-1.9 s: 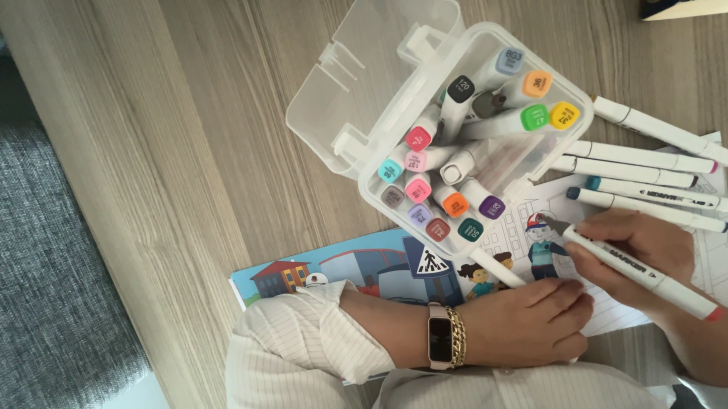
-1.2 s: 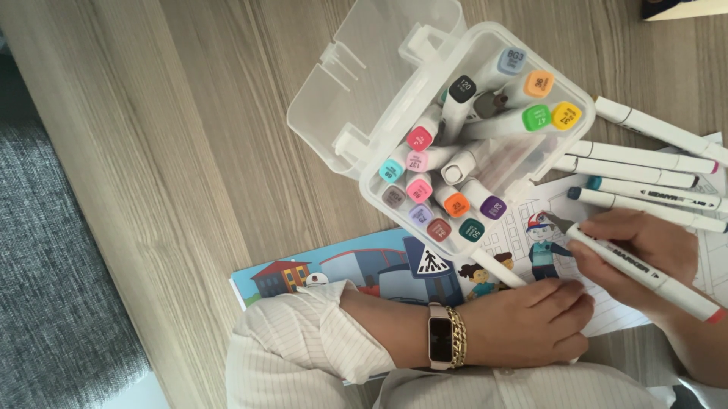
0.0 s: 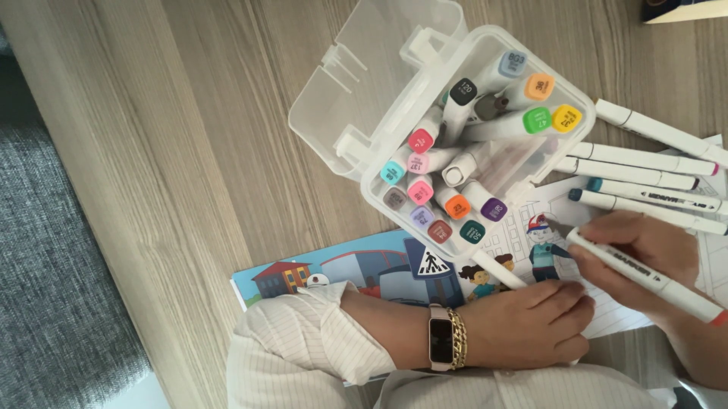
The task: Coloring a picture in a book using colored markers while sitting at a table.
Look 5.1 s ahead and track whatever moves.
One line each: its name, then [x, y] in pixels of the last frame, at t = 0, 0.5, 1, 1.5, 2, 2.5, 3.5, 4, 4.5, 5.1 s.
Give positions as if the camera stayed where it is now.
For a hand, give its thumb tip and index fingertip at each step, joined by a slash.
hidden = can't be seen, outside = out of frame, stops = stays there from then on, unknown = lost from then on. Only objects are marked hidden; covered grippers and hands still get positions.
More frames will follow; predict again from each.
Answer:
white marker with red end: [645, 276] [644, 277] [641, 281] [679, 271] [673, 241] [671, 222] [661, 231] stops
white marker cap: [574, 362] [574, 362] [573, 364] [570, 363] [558, 358] [564, 357] stops
right hand: [576, 250]/[594, 232] [576, 253]/[593, 234] [574, 254]/[591, 236] [607, 250]/[633, 225] [601, 225]/[623, 209] [587, 229]/[595, 209] [582, 235]/[589, 215] stops

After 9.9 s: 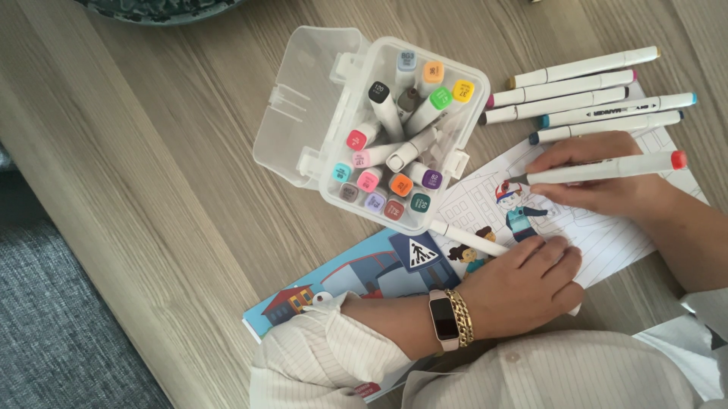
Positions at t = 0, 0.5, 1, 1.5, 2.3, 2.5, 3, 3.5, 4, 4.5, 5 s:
white marker with red end: [599, 169] [594, 174] [628, 209] [590, 210] [591, 208] [591, 207] [594, 209] [592, 206] [591, 208] [616, 197] [600, 228]
right hand: [539, 192]/[537, 170] [537, 194]/[531, 171] [560, 193]/[576, 169] [528, 210]/[534, 194] [529, 209]/[534, 190] [529, 208]/[535, 190] [532, 210]/[537, 193] [532, 207]/[538, 187] [529, 208]/[535, 189] [552, 191]/[565, 165] [539, 223]/[549, 200]

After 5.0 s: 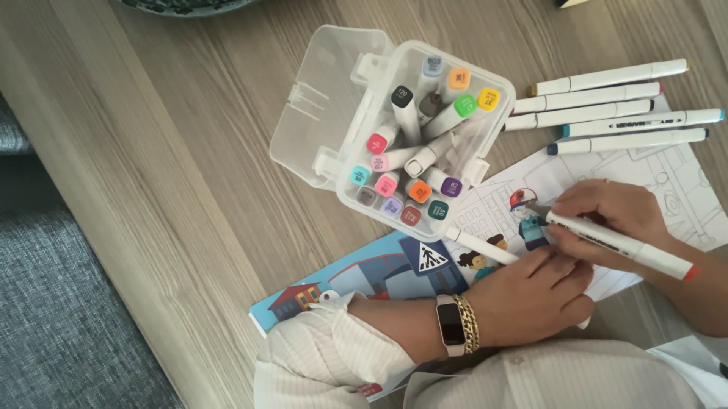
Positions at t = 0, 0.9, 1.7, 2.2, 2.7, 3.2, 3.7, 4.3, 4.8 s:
white marker with red end: [615, 241] [612, 238] [613, 237] [616, 240] [620, 236] [622, 236] [623, 237] [629, 233] [623, 221]
right hand: [552, 232]/[564, 209] [553, 229]/[561, 209] [553, 227]/[562, 208] [555, 229]/[565, 210] [559, 226]/[566, 209] [560, 223]/[569, 207] [560, 224]/[569, 209] [565, 221]/[574, 206] [559, 216]/[569, 197]

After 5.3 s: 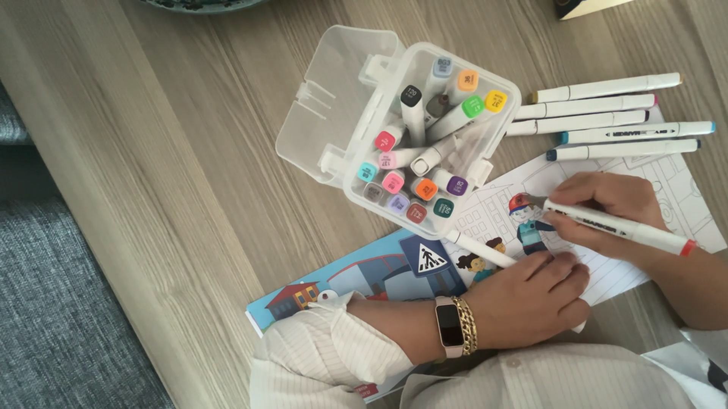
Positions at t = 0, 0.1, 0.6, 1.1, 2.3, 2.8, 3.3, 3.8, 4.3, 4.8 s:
white marker with red end: [614, 225] [615, 224] [614, 222] [614, 223] [629, 215] [635, 215] [631, 209] stops
right hand: [553, 220]/[563, 200] [554, 219]/[563, 199] [553, 219]/[561, 198] [552, 218]/[562, 198] [562, 211]/[570, 197] stops

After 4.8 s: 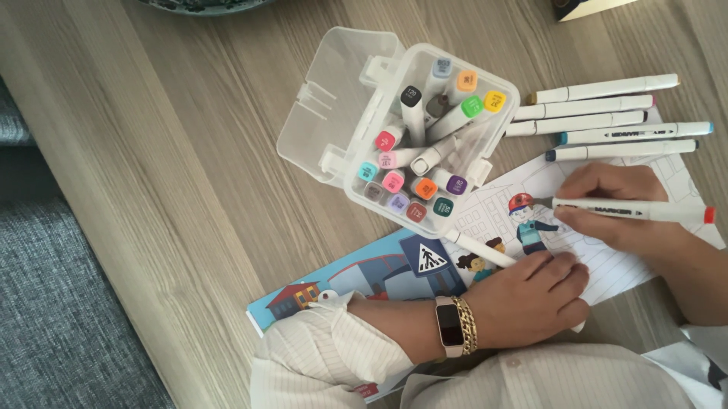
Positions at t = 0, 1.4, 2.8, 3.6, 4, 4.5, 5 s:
white marker with red end: [628, 209] [656, 195] outside outside outside [704, 313] [546, 164]
white marker cap: [579, 327] hidden outside hidden hidden hidden hidden
left hand: [571, 314]/[570, 294] [584, 355]/[578, 320] outside outside outside [494, 369]/[485, 352] [469, 273]/[408, 250]
right hand: [563, 214]/[567, 201] [579, 198]/[586, 188] outside outside outside outside [575, 179]/[585, 169]

